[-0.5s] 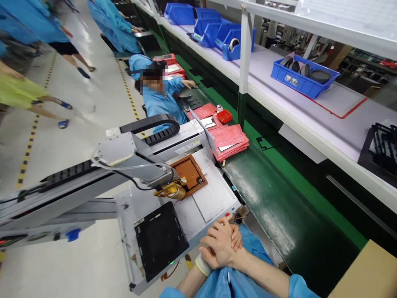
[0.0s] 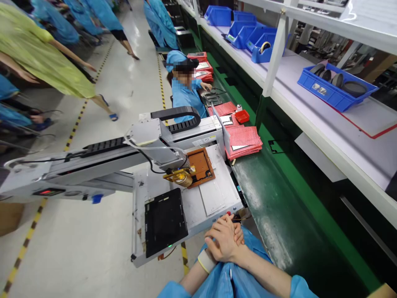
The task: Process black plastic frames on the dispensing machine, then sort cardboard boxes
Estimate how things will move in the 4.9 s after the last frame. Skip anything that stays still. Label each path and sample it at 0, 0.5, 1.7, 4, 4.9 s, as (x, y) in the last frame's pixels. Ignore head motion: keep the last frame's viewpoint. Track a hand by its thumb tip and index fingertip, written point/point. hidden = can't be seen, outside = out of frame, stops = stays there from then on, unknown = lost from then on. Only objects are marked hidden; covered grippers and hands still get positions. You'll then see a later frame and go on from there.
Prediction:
black plastic frame with corner patch: (198, 167) (198, 167) hidden (247, 168) (269, 216)
brown fixture plate: (198, 167) (198, 167) (203, 197) (205, 199) (207, 199)
right hand: (204, 244)/(206, 240) (226, 211)/(222, 210) (217, 217)/(213, 210) (243, 204)/(242, 198) (258, 227)/(258, 226)

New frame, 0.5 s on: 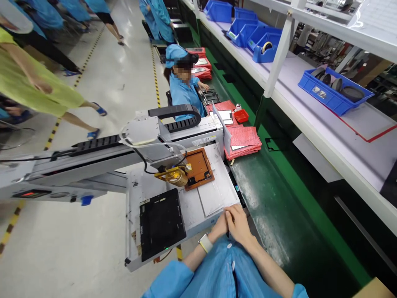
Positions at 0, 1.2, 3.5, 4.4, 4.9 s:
black plastic frame with corner patch: (197, 169) hidden (250, 170) (267, 216) hidden
brown fixture plate: (197, 169) (202, 198) (205, 200) stops
left hand: (235, 214)/(235, 217) (220, 190)/(215, 198) (216, 194)/(214, 199) (219, 208)/(216, 213) (217, 211)/(215, 214)
right hand: (228, 213)/(223, 212) (216, 218)/(212, 211) (249, 207)/(248, 201) (257, 228)/(257, 226) (271, 188)/(270, 188)

